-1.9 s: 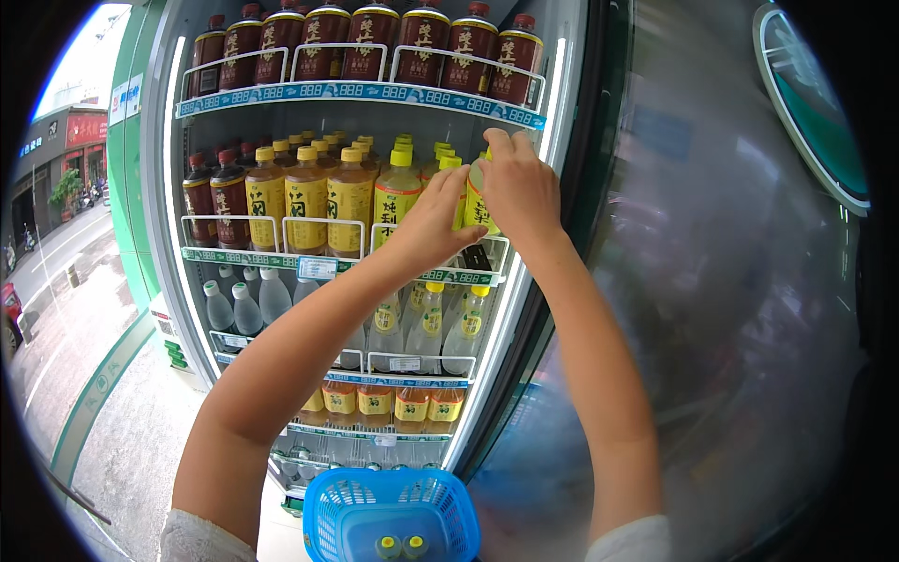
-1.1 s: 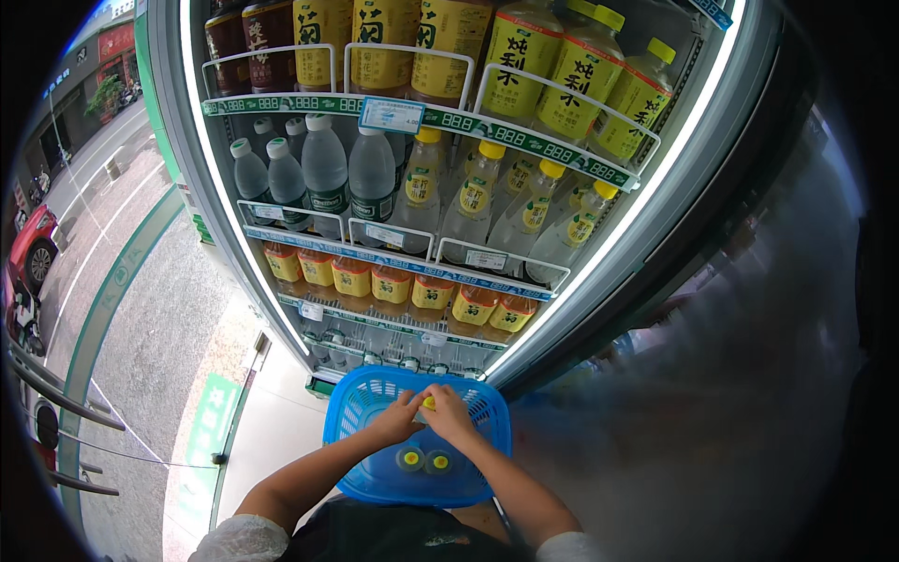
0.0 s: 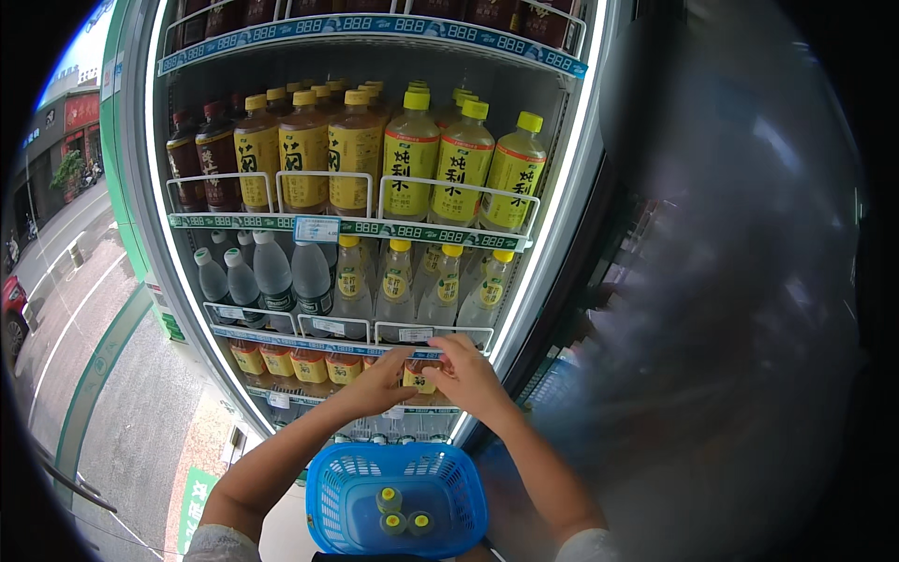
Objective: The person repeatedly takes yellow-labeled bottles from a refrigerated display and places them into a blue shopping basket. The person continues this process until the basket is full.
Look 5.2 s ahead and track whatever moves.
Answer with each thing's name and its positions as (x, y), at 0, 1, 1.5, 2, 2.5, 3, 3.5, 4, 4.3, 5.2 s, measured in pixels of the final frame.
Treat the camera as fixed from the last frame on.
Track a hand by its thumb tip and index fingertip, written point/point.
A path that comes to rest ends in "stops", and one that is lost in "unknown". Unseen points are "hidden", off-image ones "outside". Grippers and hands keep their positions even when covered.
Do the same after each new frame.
yellow-labeled pear drink bottle: (389, 500) (389, 500) (389, 500) (391, 500) (393, 500) (386, 488) (424, 410) (521, 137) (519, 143) (517, 175)
yellow-labeled pear drink bottle: (514, 174) (516, 157) (473, 372) (418, 505) stops
left hand: (417, 396)/(414, 352) (525, 184)/(509, 116) (466, 400)/(468, 340) (404, 510)/(405, 484) (398, 513)/(388, 480) (393, 490)/(388, 474) (436, 418)/(427, 386) (500, 173)/(515, 104) (484, 191)/(508, 144) (411, 479)/(419, 462)
right hand: (428, 371)/(433, 345) (524, 134)/(531, 121) (480, 378)/(484, 354) (424, 503)/(423, 496) (405, 509)/(408, 498) (412, 498)/(416, 485) (402, 437)/(435, 393) (507, 160)/(550, 116) (505, 167)/(542, 134) (435, 470)/(434, 452)

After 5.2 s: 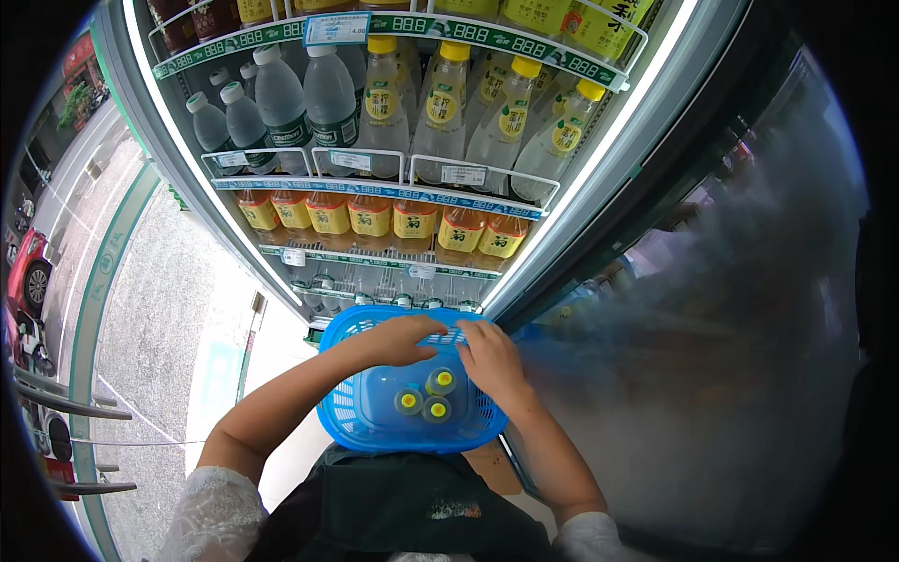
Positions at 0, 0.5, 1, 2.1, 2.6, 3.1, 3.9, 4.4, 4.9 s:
yellow-labeled pear drink bottle: (441, 381) (438, 382) (464, 327) outside (601, 3) outside (591, 27) stops
yellow-labeled pear drink bottle: (437, 409) (437, 409) (437, 409) (437, 409) (437, 409) (437, 409) (430, 413) (441, 387) (478, 329)
left hand: (434, 356)/(444, 335) (419, 409)/(422, 385) (459, 368)/(453, 314) (624, 52)/outside (591, 73)/(607, 19) (593, 69)/(618, 34) (408, 431)/(420, 406) (436, 407)/(441, 363) (477, 371)/(466, 307)
right hand: (462, 347)/(464, 325) (435, 384)/(443, 369) (467, 307)/(476, 294) unknown

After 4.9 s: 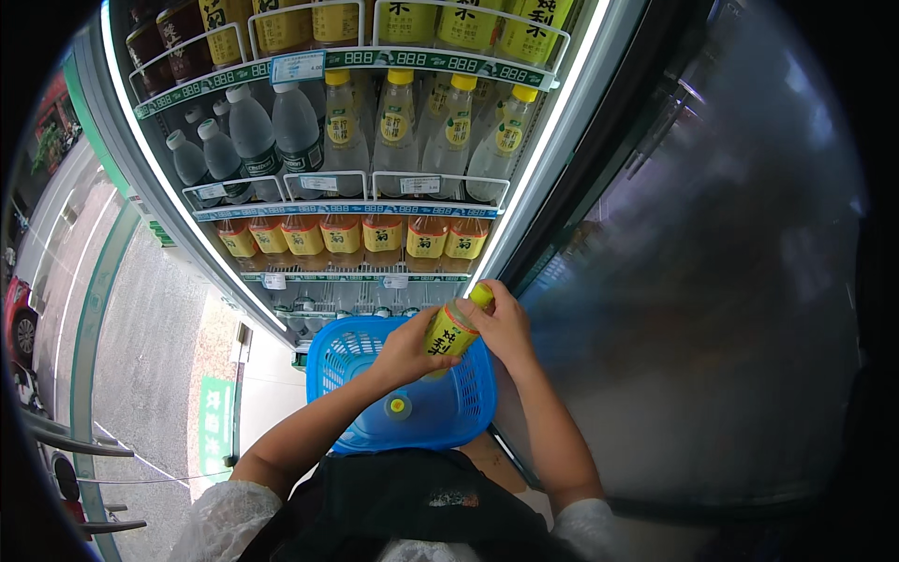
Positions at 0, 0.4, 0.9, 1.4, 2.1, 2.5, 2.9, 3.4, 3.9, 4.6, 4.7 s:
yellow-labeled pear drink bottle: (455, 327) (553, 119) outside outside outside stops
yellow-labeled pear drink bottle: (398, 407) (398, 407) (398, 407) (398, 407) (398, 407) (398, 407) (394, 410) (401, 409) (466, 268) outside outside
left hand: (459, 365)/(441, 308) (514, 222)/(506, 132) (571, 89)/(582, 21) (524, 84)/(538, 22) (530, 101)/(540, 27) (440, 323)/(455, 286) (380, 429)/(378, 405) (391, 438)/(394, 418) (449, 346)/(463, 304) (567, 102)/(574, 35) (567, 101)/(569, 36)
right hand: (462, 301)/(478, 290) (556, 80)/(577, 60) outside outside outside (443, 319)/(448, 319) (388, 430)/(389, 406) (401, 412)/(403, 396) (461, 276)/(476, 246) outside outside

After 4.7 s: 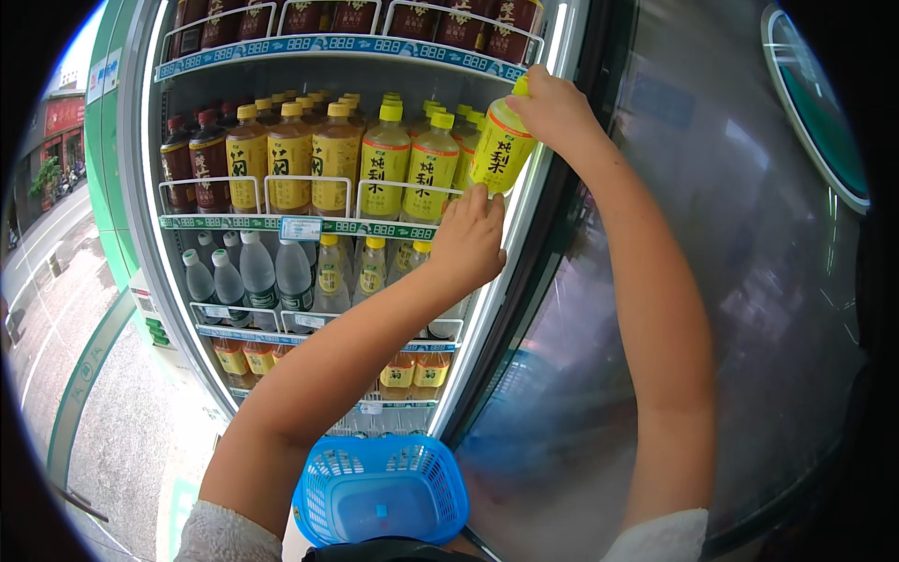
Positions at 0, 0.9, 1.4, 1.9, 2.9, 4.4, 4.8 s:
yellow-labeled pear drink bottle: (504, 143) (485, 167) (478, 177) (472, 191) stops
clear lemon drink bottle with yellow cap: (414, 267) (414, 267) (414, 267) (414, 267) (400, 464) (394, 474) (394, 474)
clear lemon drink bottle with yellow cap: (449, 293) (449, 293) (449, 293) (449, 293) (449, 293) (453, 275) (458, 334)
left hand: (497, 251)/(496, 197) (474, 240)/(477, 193) (450, 322)/(461, 280) (389, 369)/(384, 326) (393, 480)/(395, 459) (447, 296)/(440, 261) (450, 361)/(459, 326)
right hand: (508, 101)/(531, 94) (481, 136)/(496, 130) (485, 133)/(495, 121) (419, 292)/(433, 269) (389, 474)/(396, 455) (440, 267)/(452, 253) (443, 359)/(460, 337)

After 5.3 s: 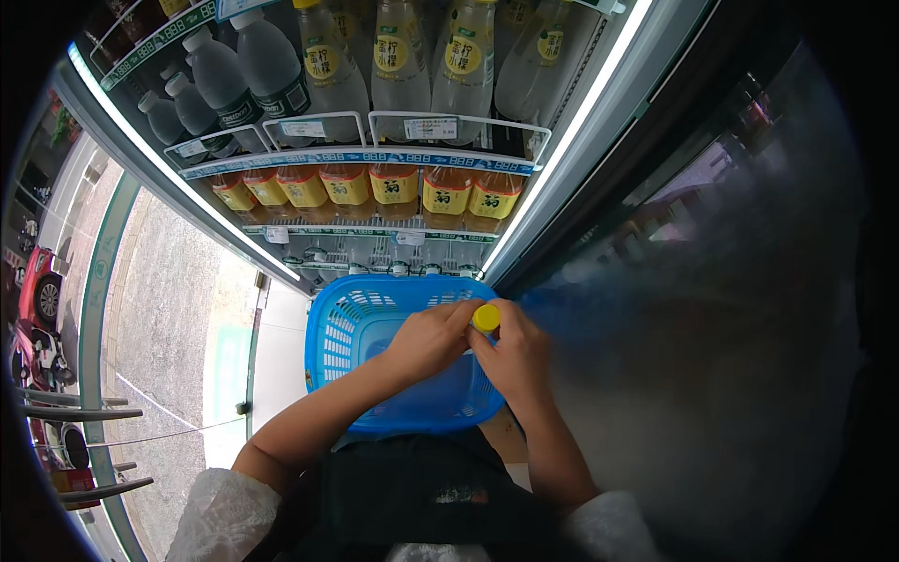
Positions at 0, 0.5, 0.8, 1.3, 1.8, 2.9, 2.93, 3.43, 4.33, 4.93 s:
clear lemon drink bottle with yellow cap: (414, 361) (414, 360) (417, 383) (408, 398) stops
clear lemon drink bottle with yellow cap: (483, 323) (455, 380) (449, 388) stops
clear lemon drink bottle with yellow cap: (462, 67) (462, 67) (462, 67) (462, 67) (473, 46) (418, 352) (417, 353) (406, 367) (394, 373) (394, 373)
clear lemon drink bottle with yellow cap: hidden hidden hidden hidden hidden (466, 58) (466, 58) (466, 58) (482, 39) (534, 103)
left hand: (468, 341)/(478, 307) (409, 368)/(414, 351) (410, 387)/(418, 375) (451, 205)/(443, 145) (466, 66)/(467, 30) (414, 355)/(418, 337) (413, 357)/(417, 341) (406, 373)/(404, 358) (479, 57)/(468, 19) (514, 142)/(532, 73)
right hand: (467, 329)/(486, 310) (455, 382)/(465, 372) (450, 392)/(461, 378) (470, 224)/(488, 188) (449, 36)/(478, 28) (408, 353)/(423, 339) (408, 357)/(422, 343) (400, 373)/(411, 357) (461, 34)/(481, 25) (491, 113)/(540, 70)

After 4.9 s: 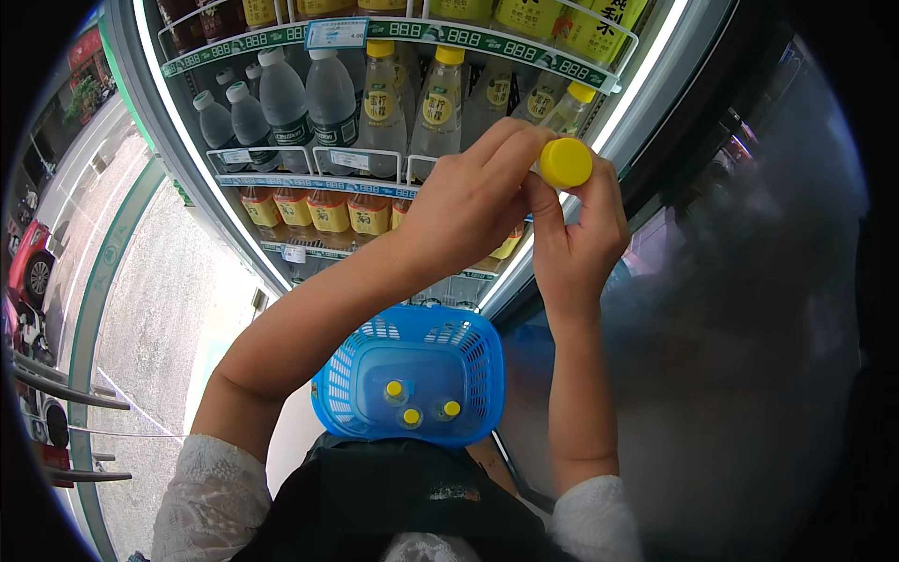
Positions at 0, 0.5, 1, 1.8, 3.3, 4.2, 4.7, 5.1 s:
clear lemon drink bottle with yellow cap: (556, 171) (445, 330) (419, 364) (408, 364) stops
clear lemon drink bottle with yellow cap: (490, 96) (490, 96) (490, 96) (490, 96) (457, 357) (432, 395) stops
left hand: (533, 193)/(552, 147) (439, 341)/(442, 322) (414, 371)/(417, 355) (425, 307)/(437, 268) (451, 367)/(458, 347) (423, 406)/(429, 378) (488, 237)/(486, 179) (546, 139)/(536, 94)
right hand: (523, 173)/(557, 145) (434, 338)/(452, 325) (411, 368)/(423, 362) (451, 298)/(456, 284) (445, 363)/(462, 354) (427, 403)/(435, 388) (505, 208)/(544, 170) (546, 103)/(567, 92)

